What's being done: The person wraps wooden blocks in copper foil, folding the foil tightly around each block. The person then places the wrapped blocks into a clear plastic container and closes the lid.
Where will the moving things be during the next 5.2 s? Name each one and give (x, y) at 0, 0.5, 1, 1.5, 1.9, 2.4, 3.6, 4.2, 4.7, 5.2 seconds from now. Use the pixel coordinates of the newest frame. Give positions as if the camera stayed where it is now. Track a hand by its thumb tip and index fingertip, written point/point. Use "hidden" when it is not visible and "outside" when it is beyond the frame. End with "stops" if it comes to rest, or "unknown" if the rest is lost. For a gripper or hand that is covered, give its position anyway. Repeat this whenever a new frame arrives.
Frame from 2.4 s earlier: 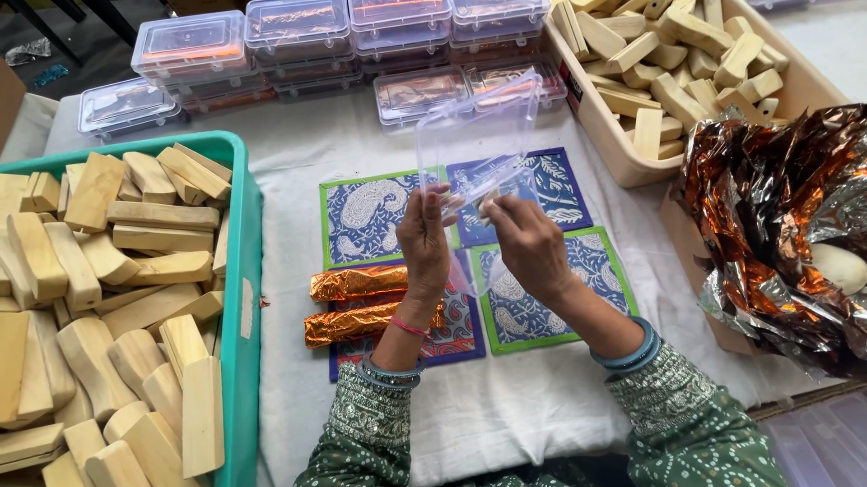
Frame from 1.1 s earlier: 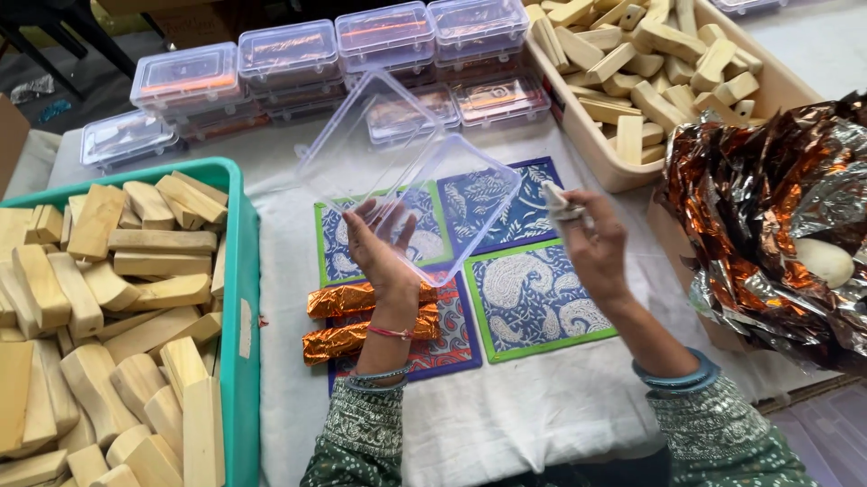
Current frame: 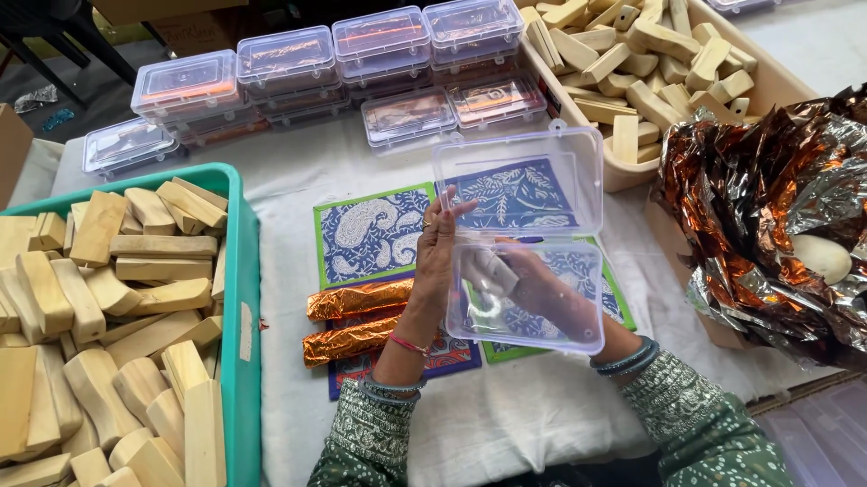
clear plastic container with hinged lid: (522, 241) (439, 191) (517, 233) (516, 231) (493, 222) (508, 229) (501, 225) (486, 223) (453, 200) (441, 191)
white wiping cloth: (488, 275) (540, 312) (476, 176) (477, 171) (522, 183) (607, 157) (515, 223) (532, 208) (560, 233) (522, 238)
left hand: (443, 216)/(456, 193) (379, 211)/(403, 215) (457, 220)/(472, 230) (460, 224)/(474, 235) (448, 222)/(463, 231) (428, 211)/(450, 195) (425, 208)/(448, 213) (421, 207)/(442, 221) (392, 214)/(414, 220) (413, 223)/(417, 220)
right hand: (492, 262)/(475, 244) (541, 298)/(523, 294) (481, 202)/(477, 188) (475, 201)/(469, 184) (522, 208)/(512, 192) (614, 170)/(612, 154) (547, 219)/(522, 207) (556, 223)/(534, 212) (571, 241)/(557, 221) (527, 249)/(522, 226)

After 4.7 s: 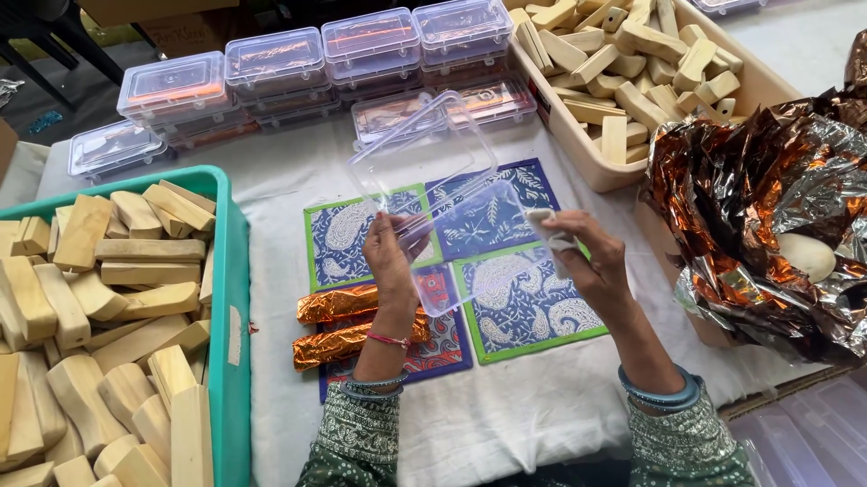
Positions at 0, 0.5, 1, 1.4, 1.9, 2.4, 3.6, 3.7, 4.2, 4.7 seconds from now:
clear plastic container with hinged lid: (444, 203) (433, 194) (446, 192) (476, 201) (466, 194) (452, 194) stops
white wiping cloth: (551, 235) (514, 240) (554, 231) (588, 240) (625, 251) stops
copper foil-wrapped block: (355, 302) (355, 302) (355, 302) (355, 302) (355, 302) (355, 302) (348, 292) (349, 291) (367, 204) (460, 200)
left hand: (384, 216)/(406, 223) (405, 225)/(409, 223) (406, 213)/(408, 213) (419, 184)/(423, 188) (436, 232)/(418, 211) (460, 278)/(442, 246) (463, 283)/(445, 269) (463, 283)/(442, 259) (466, 285)/(438, 242) (465, 283)/(443, 244)
right hand: (562, 243)/(548, 223) (519, 251)/(514, 228) (566, 247)/(557, 240) (549, 232)/(561, 211) (524, 218)/(525, 220) (517, 213)/(524, 209) (381, 294)/(376, 272) (381, 296)/(378, 273) (402, 218)/(391, 200) (481, 208)/(473, 191)

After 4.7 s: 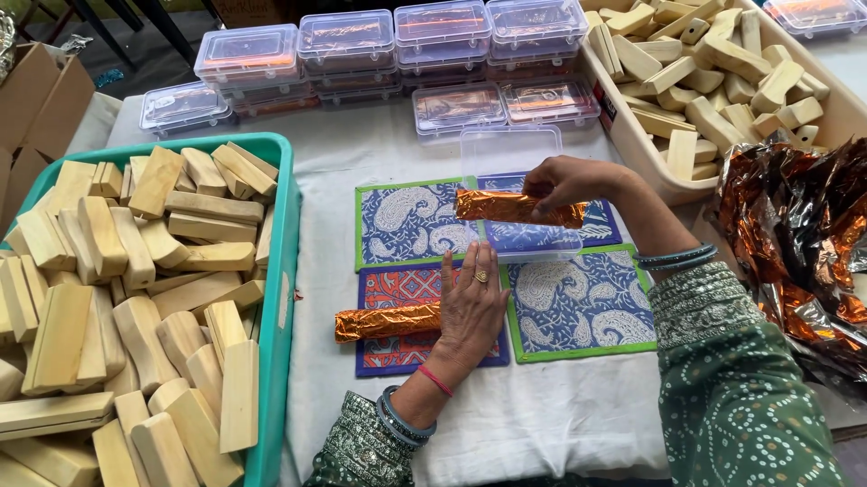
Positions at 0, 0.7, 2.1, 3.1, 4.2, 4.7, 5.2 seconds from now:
left hand: (509, 292)/(492, 249) (479, 232)/(472, 208) (483, 226)/(490, 208) (480, 229)/(476, 214) (469, 218)/(474, 215) (460, 207)/(458, 191) (377, 228)/(378, 216)
right hand: (534, 218)/(527, 200) (533, 221)/(528, 207) (574, 223)/(572, 213) (553, 226)/(555, 201) (549, 220)/(554, 213) (554, 217)/(559, 206) (407, 330)/(405, 314)

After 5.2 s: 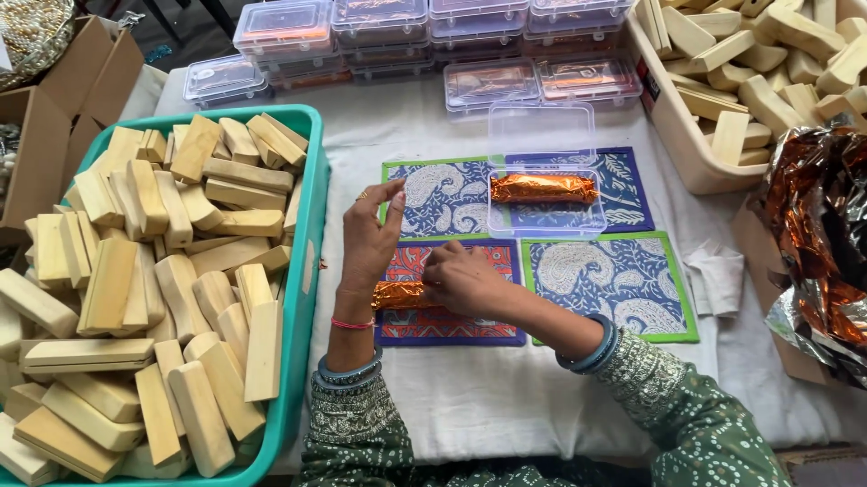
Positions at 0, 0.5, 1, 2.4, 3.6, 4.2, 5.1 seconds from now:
copper foil-wrapped block: (413, 294) (435, 280) (551, 200) (557, 214) (545, 215) (532, 213) (539, 216)
left hand: (402, 194)/(405, 182) (420, 196)/(423, 186) (492, 211)/(493, 187) (532, 211)/(536, 205) (526, 209)/(528, 207) (493, 216)/(492, 213) (508, 215)/(503, 184)
right hand: (426, 295)/(425, 281) (462, 293)/(460, 270) (563, 212)/(564, 190) (604, 202)/(605, 179) (588, 217)/(581, 199) (567, 220)/(563, 208) (579, 222)/(586, 220)

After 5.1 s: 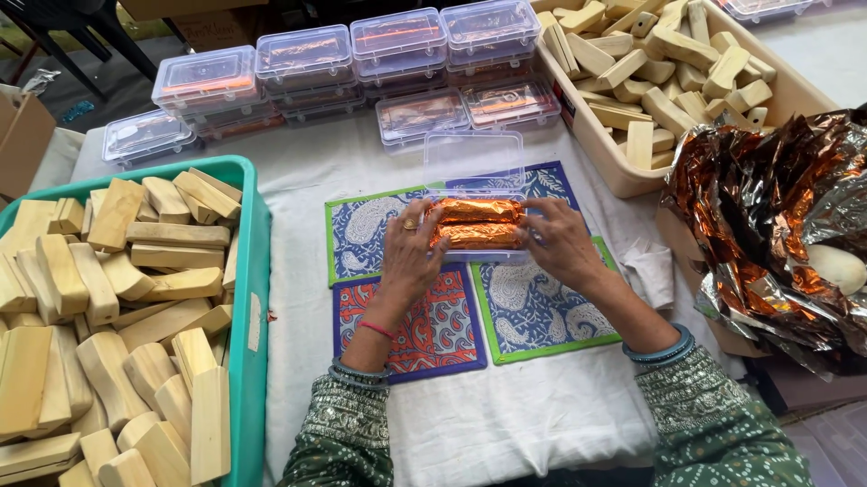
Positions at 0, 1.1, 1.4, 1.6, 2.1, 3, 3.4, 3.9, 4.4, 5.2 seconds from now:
left hand: (449, 240)/(440, 210) (444, 222)/(436, 201) (442, 216)/(441, 204) (437, 219)/(430, 198) (456, 246)/(426, 217) (457, 235)/(427, 216) (447, 236)/(426, 210) (451, 238)/(429, 233) (393, 217)/(401, 196) (437, 257)/(415, 195)
right hand: (516, 237)/(523, 234) (512, 217)/(516, 207) (512, 217)/(515, 208) (517, 212)/(519, 197) (524, 208)/(521, 188) (520, 220)/(522, 212) (515, 212)/(515, 201) (520, 211)/(519, 199) (532, 167)/(537, 155) (520, 183)/(516, 166)

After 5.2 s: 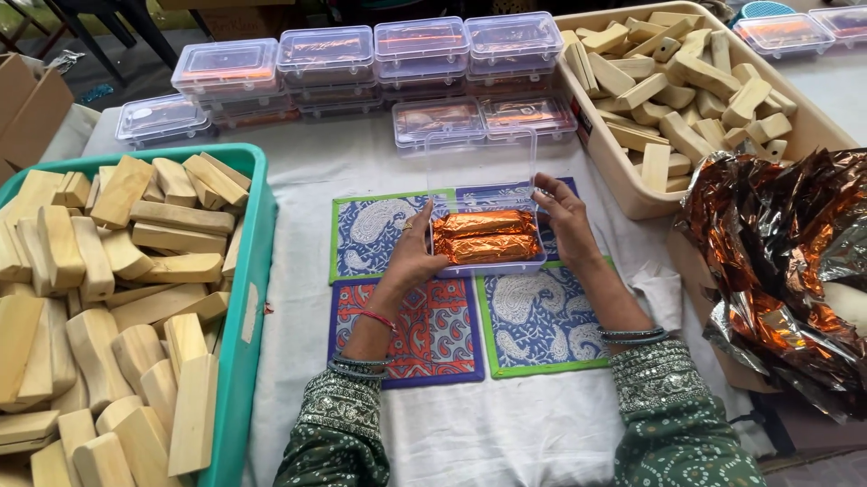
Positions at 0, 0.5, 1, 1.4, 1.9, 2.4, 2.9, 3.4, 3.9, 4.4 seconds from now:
clear plastic container with hinged lid: (485, 223) (490, 236) (488, 235) (489, 238) (485, 238) (477, 224) (450, 212) (368, 161) (347, 143) (350, 139)
left hand: (446, 261)/(429, 197) (393, 211)/(411, 197) (461, 258)/(444, 213) (468, 285)/(446, 217) (466, 284)/(444, 218) (437, 234)/(423, 207) (410, 223)/(396, 217) (338, 185)/(340, 181) (306, 145)/(312, 148) (384, 172)/(365, 144)
right hand: (536, 194)/(534, 178) (549, 195)/(535, 210) (514, 225)/(515, 200) (513, 226)/(514, 202) (521, 216)/(523, 198) (533, 233)/(528, 223) (503, 220)/(499, 203) (497, 225)/(498, 207) (498, 239)/(500, 217) (496, 245)/(497, 221)

